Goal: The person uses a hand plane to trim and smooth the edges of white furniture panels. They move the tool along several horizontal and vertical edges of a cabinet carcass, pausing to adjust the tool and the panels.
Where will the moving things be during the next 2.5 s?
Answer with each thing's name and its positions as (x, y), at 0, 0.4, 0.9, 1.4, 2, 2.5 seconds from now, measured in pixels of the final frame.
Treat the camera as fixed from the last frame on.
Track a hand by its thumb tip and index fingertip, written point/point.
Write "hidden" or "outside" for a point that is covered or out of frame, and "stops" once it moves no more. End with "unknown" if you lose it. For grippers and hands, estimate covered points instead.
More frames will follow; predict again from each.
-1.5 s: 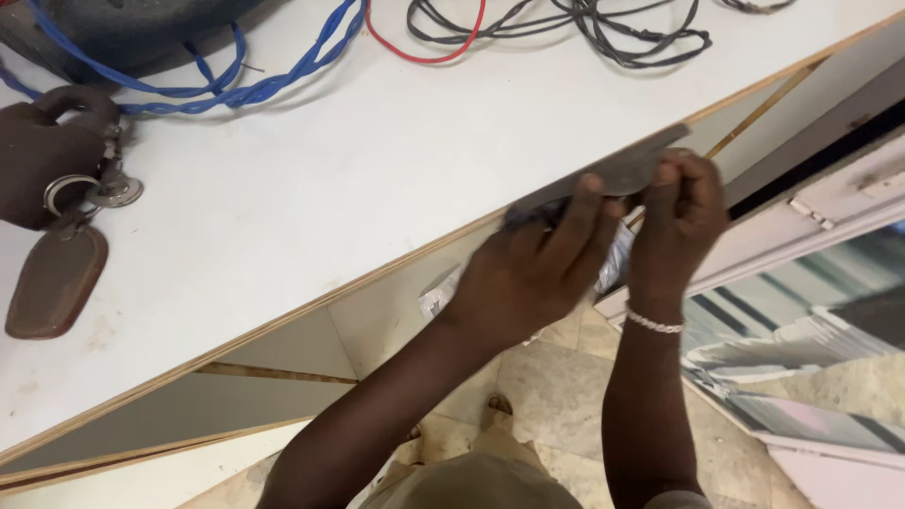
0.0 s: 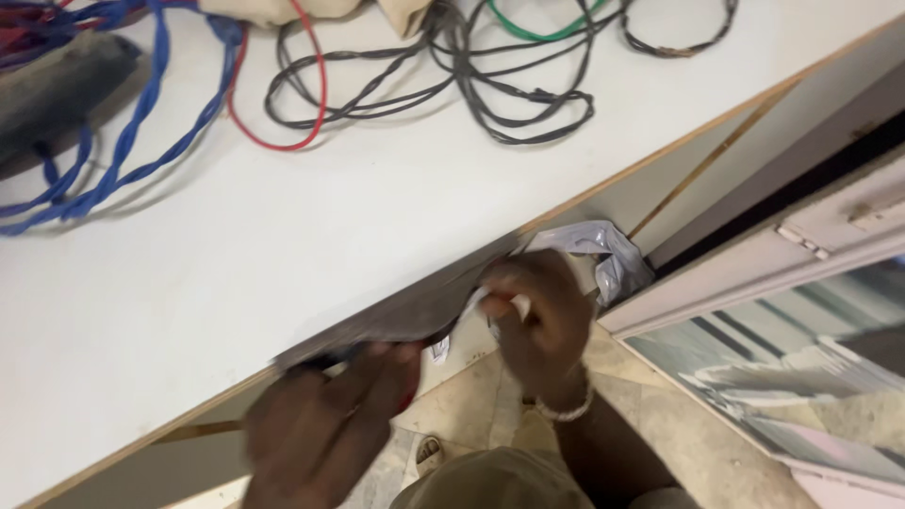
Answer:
metal hand plane: (403, 314) (606, 197) (608, 193) (410, 314) (531, 227) (493, 261)
left hand: (410, 355)/(414, 336) (598, 262)/(626, 225) (590, 258)/(613, 228) (398, 359)/(415, 340) (511, 278)/(536, 246) (494, 308)/(492, 259)
right hand: (494, 290)/(505, 274) (680, 177)/(666, 173) (676, 175)/(664, 172) (485, 286)/(496, 274) (605, 206)/(599, 200) (553, 250)/(549, 239)

